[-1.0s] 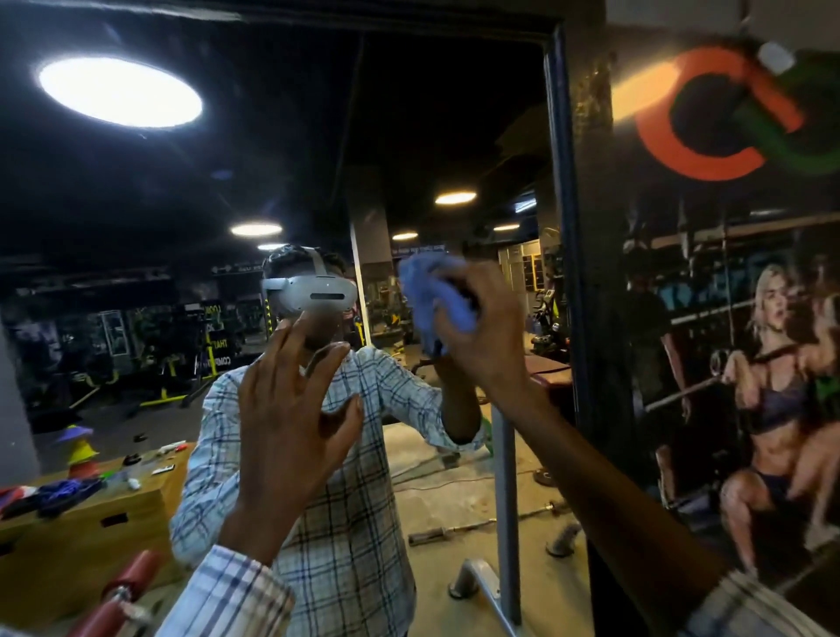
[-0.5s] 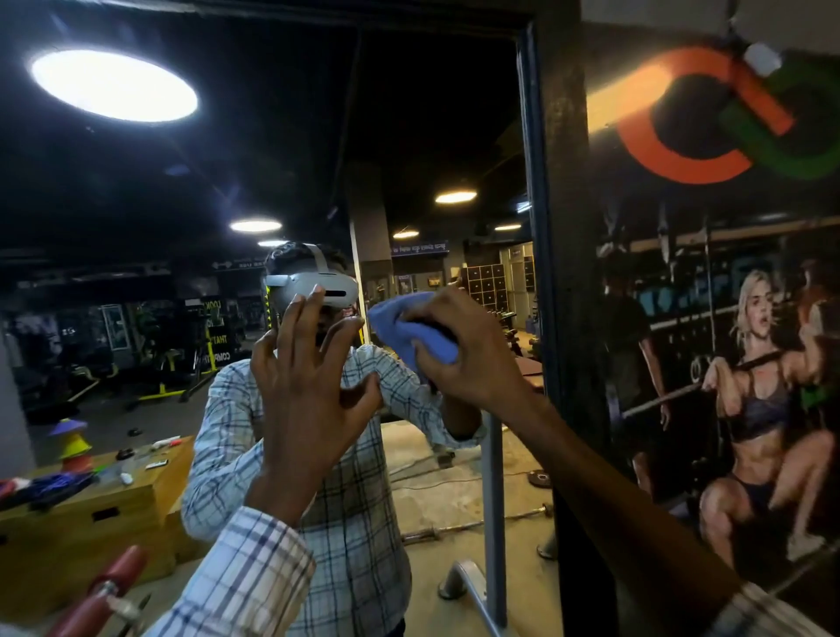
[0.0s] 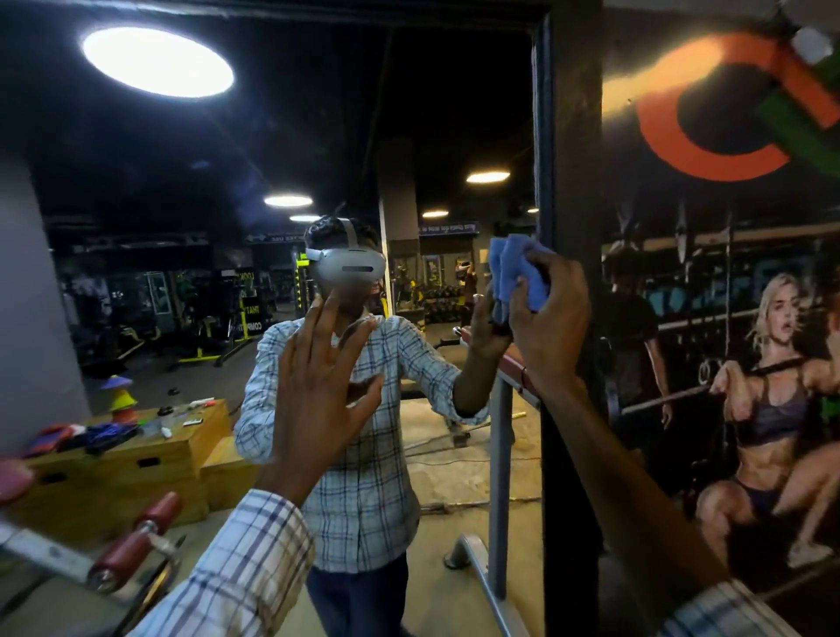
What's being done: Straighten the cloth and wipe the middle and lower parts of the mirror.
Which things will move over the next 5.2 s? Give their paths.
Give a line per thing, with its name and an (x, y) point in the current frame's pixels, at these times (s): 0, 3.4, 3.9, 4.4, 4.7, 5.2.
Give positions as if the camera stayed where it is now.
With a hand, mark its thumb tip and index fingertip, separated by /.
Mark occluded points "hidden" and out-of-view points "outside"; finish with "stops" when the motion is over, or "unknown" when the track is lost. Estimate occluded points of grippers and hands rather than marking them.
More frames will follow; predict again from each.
blue cloth: (522, 273) hidden hidden (627, 458) (587, 334) (515, 353)

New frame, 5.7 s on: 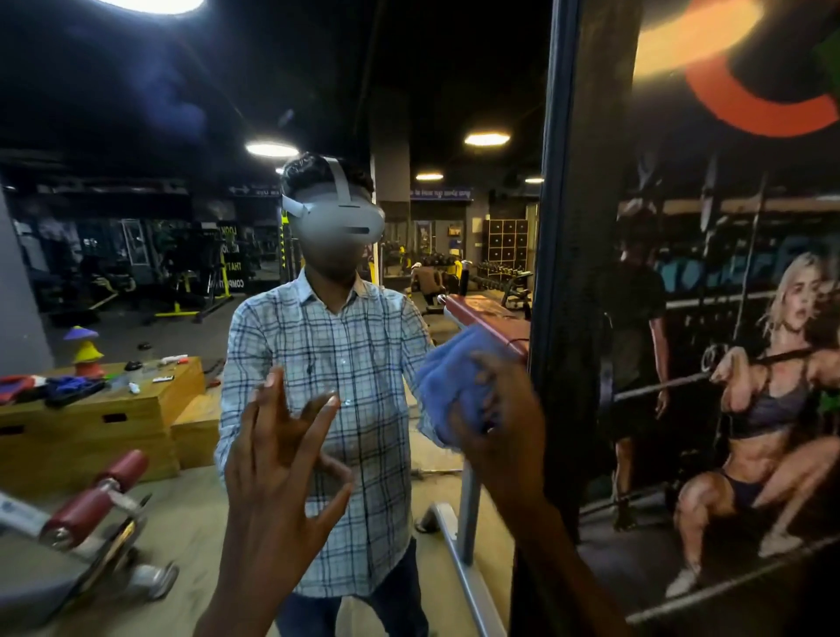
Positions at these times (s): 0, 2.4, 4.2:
blue cloth: (463, 381) (393, 406) (347, 410)
left hand: (357, 480)/(330, 402) (276, 518)/(241, 436) (189, 563)/(156, 483)
right hand: (450, 402)/(469, 361) (387, 428)/(402, 391) (327, 435)/(353, 404)

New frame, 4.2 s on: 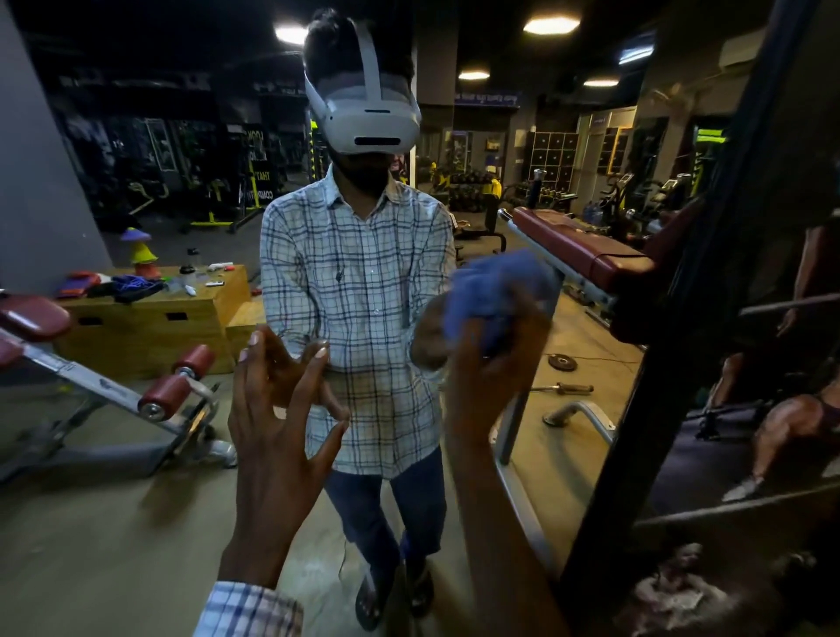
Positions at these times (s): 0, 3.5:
blue cloth: (499, 297) (148, 351)
left hand: (342, 424)/(317, 352) (135, 460)/(66, 386)
right hand: (476, 320)/(506, 291) (165, 384)/(138, 345)

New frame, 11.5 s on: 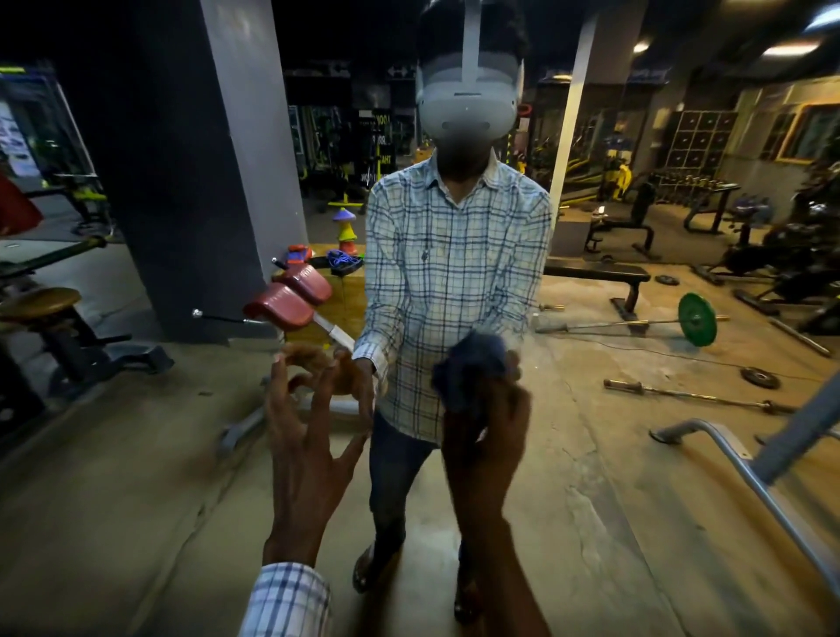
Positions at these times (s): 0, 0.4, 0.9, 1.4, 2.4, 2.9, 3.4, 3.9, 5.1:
blue cloth: (472, 376) (437, 396) (448, 345) (491, 310) (371, 424) (423, 325) (301, 287) (260, 312) (267, 414)
left hand: (365, 433)/(333, 366) (318, 435)/(279, 369) (307, 419)/(243, 345) (294, 397)/(217, 333) (258, 418)/(215, 355) (244, 409)/(191, 350) (191, 402)/(123, 343) (166, 403)/(110, 343) (128, 406)/(69, 344)
right hand: (459, 411)/(480, 377) (421, 413)/(440, 396) (441, 356)/(460, 340) (478, 325)/(512, 307) (357, 446)/(373, 427) (416, 344)/(437, 330) (295, 305)/(303, 286) (263, 327)/(262, 309) (265, 424)/(276, 411)

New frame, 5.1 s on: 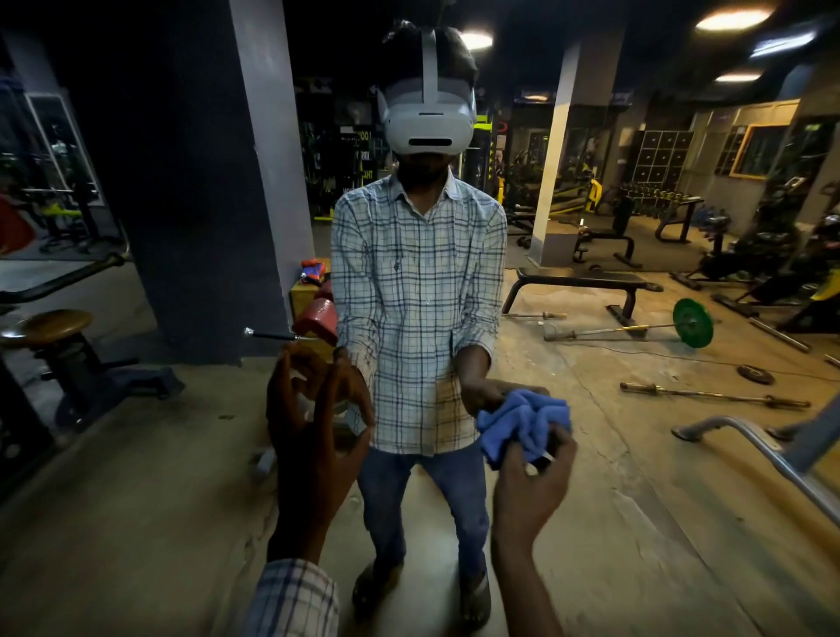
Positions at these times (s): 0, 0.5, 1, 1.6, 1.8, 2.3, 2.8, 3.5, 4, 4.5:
blue cloth: (524, 424) (492, 374) (455, 315) (408, 438) (469, 444) (398, 411) (287, 410) (236, 408) (289, 326) (308, 315)

